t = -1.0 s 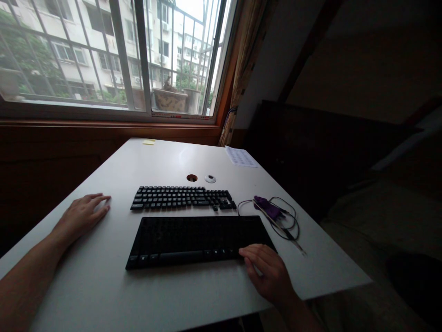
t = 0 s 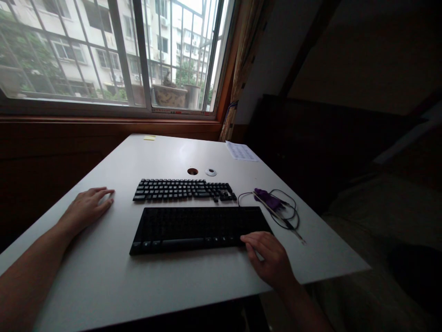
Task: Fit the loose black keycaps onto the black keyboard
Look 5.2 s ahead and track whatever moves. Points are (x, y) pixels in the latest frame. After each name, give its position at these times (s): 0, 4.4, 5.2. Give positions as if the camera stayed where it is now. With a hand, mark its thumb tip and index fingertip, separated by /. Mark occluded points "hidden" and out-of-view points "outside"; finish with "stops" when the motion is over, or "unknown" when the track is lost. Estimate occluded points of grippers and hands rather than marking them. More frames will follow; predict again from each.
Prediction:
small black keycap: (216, 199) (250, 224) (251, 237)
right hand: (250, 244)/(242, 240) (252, 226)/(250, 224) (255, 237)/(252, 237)

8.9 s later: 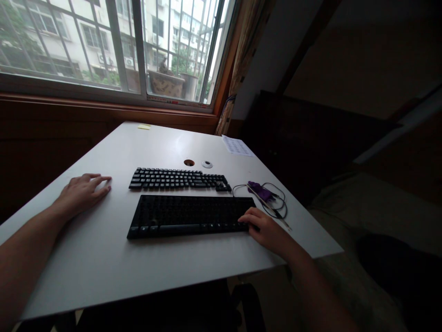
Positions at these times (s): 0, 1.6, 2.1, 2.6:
right hand: (252, 226)/(239, 223) (243, 235)/(234, 227) stops

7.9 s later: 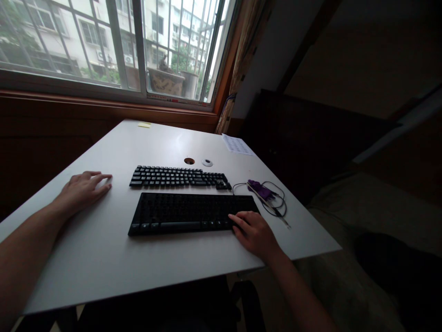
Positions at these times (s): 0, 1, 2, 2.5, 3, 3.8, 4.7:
wide black keycap: (220, 186) (220, 186) (212, 189) (229, 192) (254, 217) (252, 222) (245, 223)
right hand: (236, 227)/(229, 216) (225, 192)/(223, 185) (213, 191)/(208, 187) (231, 194)/(229, 190) (256, 220)/(252, 217) (255, 223)/(251, 220) (253, 216)/(256, 201)

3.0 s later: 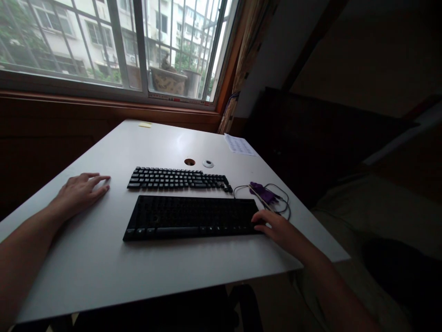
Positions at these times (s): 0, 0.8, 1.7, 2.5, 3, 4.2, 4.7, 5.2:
wide black keycap: (256, 223) (254, 228) (244, 227) stops
right hand: (257, 225)/(253, 222) (256, 229)/(252, 226) (254, 221)/(258, 205) (258, 222)/(260, 206) (257, 223)/(259, 206) (261, 224)/(263, 208) (262, 222)/(264, 208) (258, 223)/(260, 208)

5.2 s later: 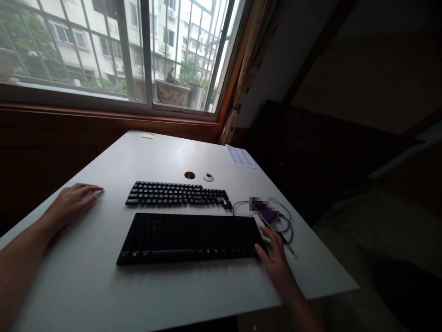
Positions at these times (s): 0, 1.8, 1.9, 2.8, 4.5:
small black keycap: (226, 207) (226, 207) (226, 207) (226, 207) (262, 250)
right hand: (258, 245)/(260, 229) (233, 212)/(229, 205) (232, 210)/(229, 207) (227, 211)/(224, 209) (265, 250)/(260, 248)

